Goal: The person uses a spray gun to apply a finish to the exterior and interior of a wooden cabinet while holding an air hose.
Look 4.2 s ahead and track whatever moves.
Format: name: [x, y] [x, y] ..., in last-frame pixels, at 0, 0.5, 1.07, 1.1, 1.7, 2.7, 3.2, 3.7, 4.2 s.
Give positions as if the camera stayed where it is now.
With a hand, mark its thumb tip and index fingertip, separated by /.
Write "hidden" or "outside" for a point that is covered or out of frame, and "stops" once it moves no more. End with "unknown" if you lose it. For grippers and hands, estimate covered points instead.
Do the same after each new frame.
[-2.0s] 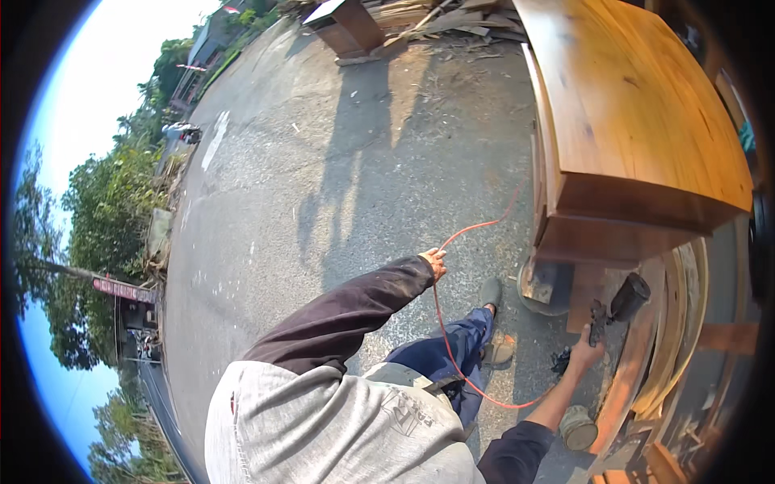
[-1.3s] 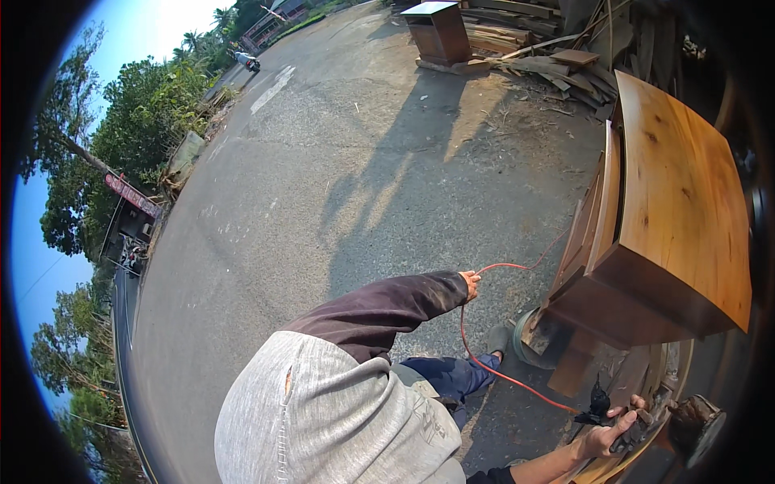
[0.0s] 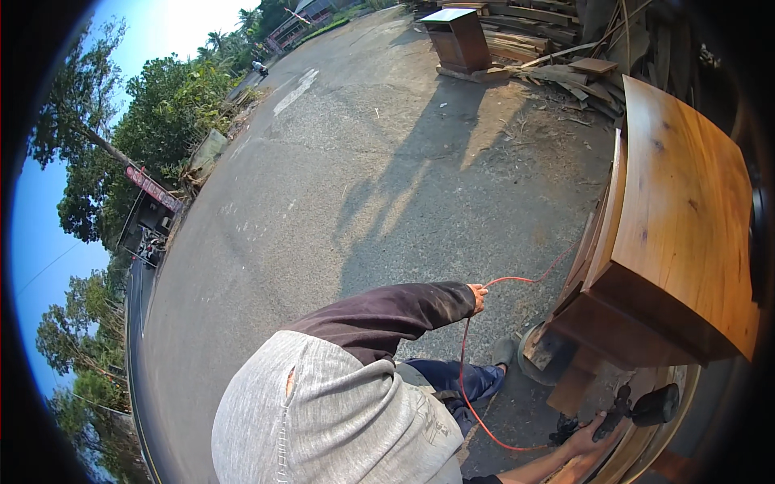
spray gun with paint cup: [632, 409] [658, 465] [628, 404] [623, 405] [645, 421] [631, 413] [643, 426] hidden [654, 418]
orange air hose: [463, 357] [471, 353] [443, 358] [442, 359] [451, 354] [454, 349] [466, 359] [479, 355] [474, 371]
left hand: [472, 312]/[471, 309] [473, 315]/[473, 313] [454, 314]/[458, 309] [454, 314]/[457, 309] [462, 314]/[464, 310] [466, 311]/[467, 309] [473, 321]/[474, 318] [478, 316]/[479, 311] [476, 323]/[475, 317]
right hand: [605, 412]/[606, 413] [636, 441]/[648, 435] [598, 412]/[600, 412] [595, 410]/[596, 411] [615, 426]/[618, 426] [603, 417]/[606, 416] [610, 432]/[616, 432] [669, 461]/[683, 454] [628, 427]/[632, 424]

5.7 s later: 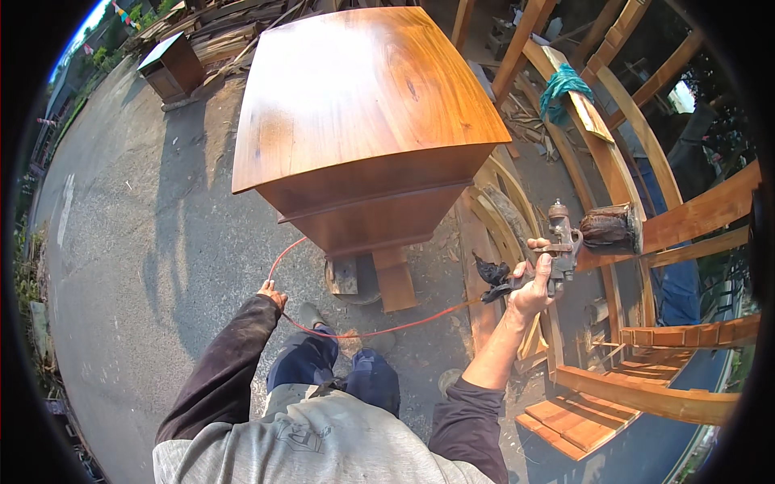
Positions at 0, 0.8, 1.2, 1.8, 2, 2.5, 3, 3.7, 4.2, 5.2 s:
spray gun with paint cup: [574, 240] [147, 251] [130, 172] [205, 36] [240, 16] outside outside [520, 15] [612, 46] [683, 144]
orange air hose: [317, 333] [215, 295] [248, 161] [170, 87] [201, 61] [269, 0] [359, 30] [397, 135] hidden hidden
left hand: [286, 300]/[281, 299] [182, 278]/[183, 272] [163, 204]/[164, 196] [158, 34]/[161, 28] [200, 14]/[205, 9] outside outside [420, 59]/[430, 65] [483, 104]/[487, 109] [528, 174]/[531, 177]
right hand: [549, 254]/[553, 241] [161, 306]/[148, 273] [141, 218]/[132, 186] [187, 76]/[196, 43] [217, 49]/[226, 23] [299, 15]/[314, 1] [380, 2]/outside [479, 8]/[509, 23] [567, 45]/[594, 49] [658, 146]/[673, 147]

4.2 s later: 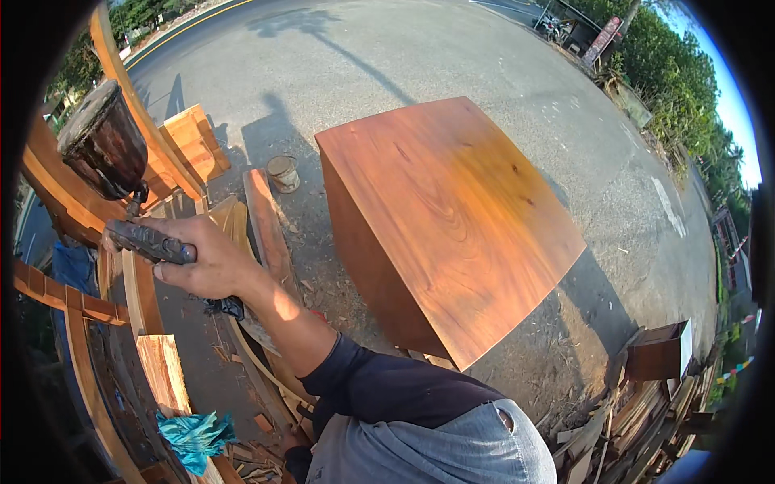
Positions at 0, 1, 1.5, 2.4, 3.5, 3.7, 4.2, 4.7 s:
spray gun with paint cup: [121, 179] [65, 212] [84, 262] [234, 248] [299, 274] [307, 279] [303, 280] [251, 247]
orange air hose: hidden hidden [426, 422] [426, 422] [426, 422] [426, 422] [426, 422] [247, 248]
left hand: [298, 429]/[291, 425] [230, 342]/[226, 344] [245, 329]/[245, 340] [294, 214]/[301, 217] [275, 160]/[281, 159] [274, 151]/[279, 150] [277, 156]/[282, 155] [276, 171]/[284, 172]
right hand: [167, 276]/[138, 219] [104, 199]/[85, 198] [114, 216]/[91, 231] [211, 216]/[220, 228] [274, 255]/[282, 265] [283, 260]/[291, 271] [279, 260]/[289, 271] [236, 216]/[245, 229]

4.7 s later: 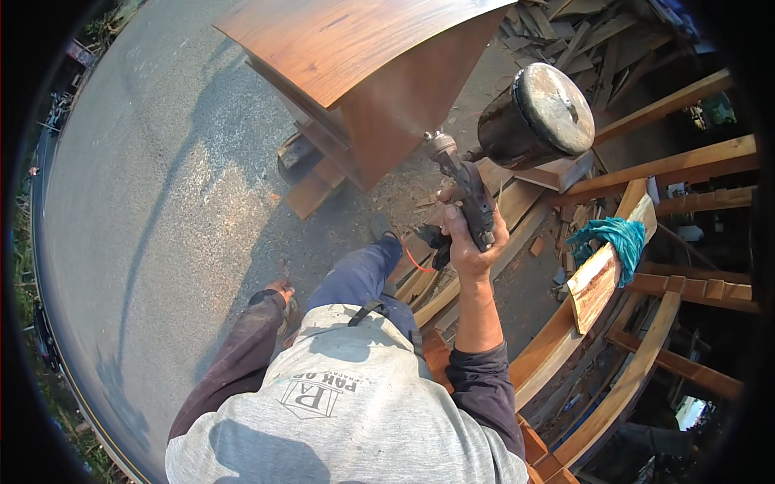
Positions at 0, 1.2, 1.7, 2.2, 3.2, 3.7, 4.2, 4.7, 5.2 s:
spray gun with paint cup: [494, 143] [429, 185] [479, 140] [497, 140] [438, 173] [500, 124] [504, 134] [453, 159] [455, 152]
orange air hose: [414, 263] [496, 93] [434, 275] [409, 229] [497, 91] [442, 260] [422, 224] [499, 85] [499, 85]
left hand: [291, 291]/[287, 283] [275, 298]/[268, 292] [296, 273]/[290, 265] [293, 276]/[288, 267] [278, 285]/[273, 276] [304, 268]/[299, 259] [300, 277]/[295, 266] [285, 286]/[279, 276] [283, 281]/[278, 271]
right hand: [446, 208]/[463, 179] [419, 216]/[424, 201] [451, 190]/[458, 174] [463, 189]/[478, 166] [424, 205]/[431, 191] [471, 169]/[481, 153] [475, 174]/[486, 155] [438, 191]/[444, 181] [442, 183]/[449, 171]

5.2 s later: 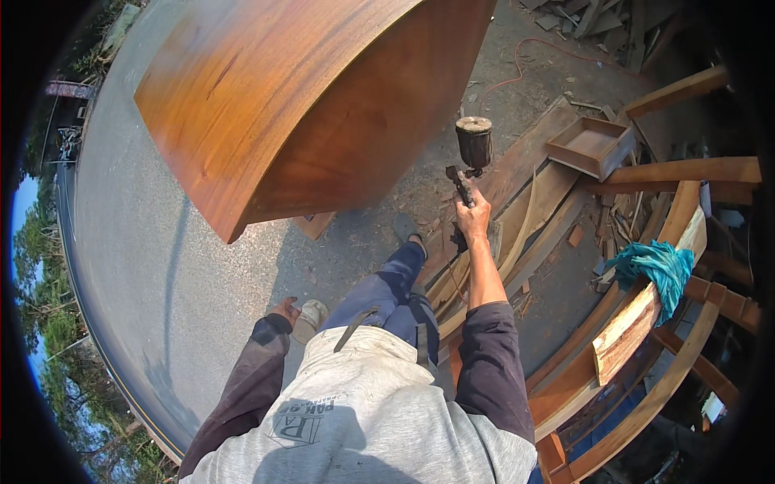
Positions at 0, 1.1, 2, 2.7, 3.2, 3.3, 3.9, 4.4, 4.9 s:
spray gun with paint cup: [471, 157] [525, 127] [493, 137] [599, 106] [504, 128] [497, 137] [531, 93] [630, 59] [509, 108]
orange air hose: [518, 63] [482, 270] [515, 54] [451, 227] [514, 50] [514, 50] [506, 255] [505, 204] [528, 40]
left hand: [300, 310]/[294, 299] [320, 295]/[313, 284] [305, 305]/[300, 293] [313, 298]/[309, 285] [307, 307]/[302, 295] [305, 306]/[301, 295] [317, 273]/[311, 263] [320, 281]/[314, 271] [317, 314]/[310, 303]
right hand: [457, 198]/[465, 181] [500, 173]/[500, 169] [478, 176]/[483, 166] [558, 155]/[559, 139] [486, 165]/[491, 156] [483, 169]/[489, 160] [515, 139]/[518, 130] [608, 106]/[604, 91] [503, 142]/[507, 132]

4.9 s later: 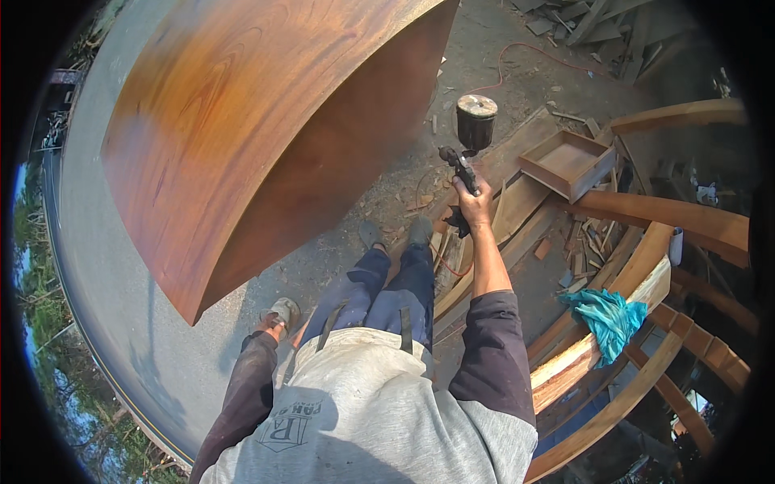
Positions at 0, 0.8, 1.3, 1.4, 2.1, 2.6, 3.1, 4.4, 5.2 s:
spray gun with paint cup: [470, 142] [536, 106] [561, 96] [531, 104] [471, 129] [599, 57] [651, 91] [361, 281] [411, 252]
orange air hose: [501, 67] [498, 275] [486, 249] [489, 252] [516, 66] [531, 246] [541, 249] [500, 80] [500, 80]
left hand: [282, 323]/[276, 311] [311, 300]/[304, 288] [313, 303]/[306, 291] [314, 307]/[306, 296] [308, 332]/[301, 321] [322, 295]/[314, 284] [312, 297]/[302, 289] [271, 325]/[266, 314] [284, 328]/[280, 316]
right hand: [458, 178]/[464, 167] [517, 164]/[521, 145] [541, 170]/[544, 142] [516, 169]/[518, 145] [467, 160]/[470, 147] [579, 120]/[577, 103] [605, 159]/[617, 132] [354, 323]/[356, 308] [399, 290]/[409, 272]

